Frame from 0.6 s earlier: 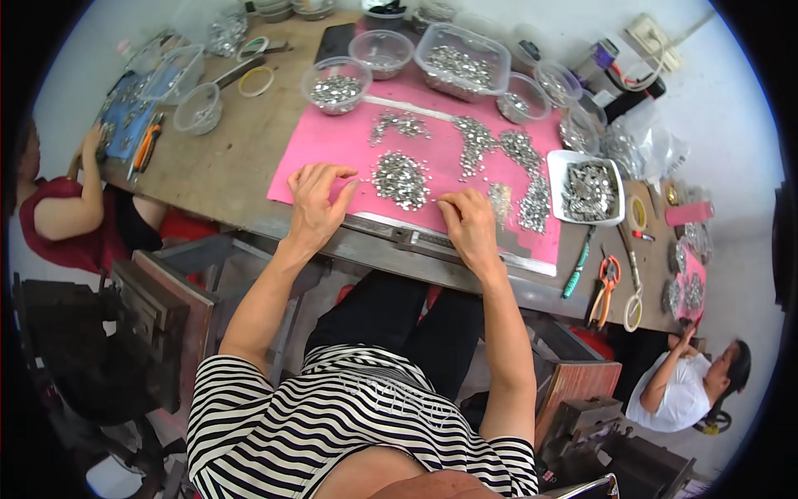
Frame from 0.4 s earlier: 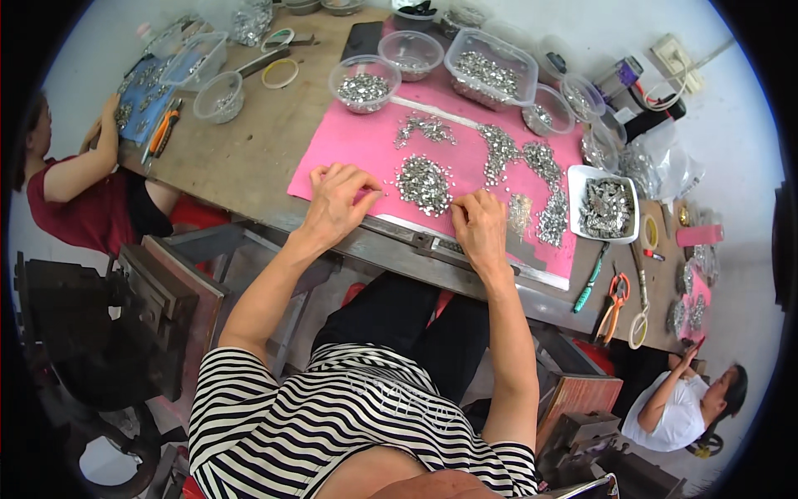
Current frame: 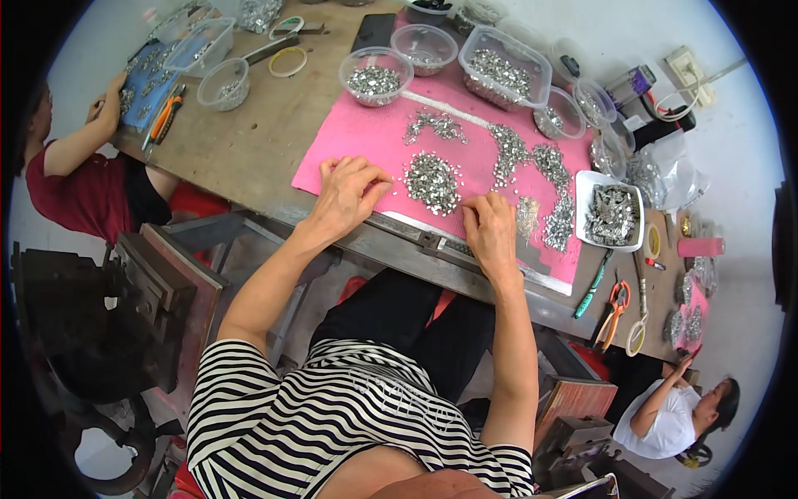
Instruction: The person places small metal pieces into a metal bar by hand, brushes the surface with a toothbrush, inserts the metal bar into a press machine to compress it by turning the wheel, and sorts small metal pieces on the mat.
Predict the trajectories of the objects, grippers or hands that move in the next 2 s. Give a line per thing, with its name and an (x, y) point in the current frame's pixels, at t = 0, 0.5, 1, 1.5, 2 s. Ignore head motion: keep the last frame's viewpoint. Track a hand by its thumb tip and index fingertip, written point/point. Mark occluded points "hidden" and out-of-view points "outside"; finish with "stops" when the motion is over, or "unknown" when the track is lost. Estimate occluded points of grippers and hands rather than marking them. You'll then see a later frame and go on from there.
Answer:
small silver metal piece: (460, 203) (466, 211) (453, 246) hidden hidden
left hand: (387, 191)/(385, 186) (399, 201)/(397, 196) (444, 249)/(443, 241) stops
right hand: (466, 209)/(468, 205) (472, 213)/(473, 211) (459, 251)/(463, 245) (474, 204)/(474, 201) (470, 199)/(473, 195)

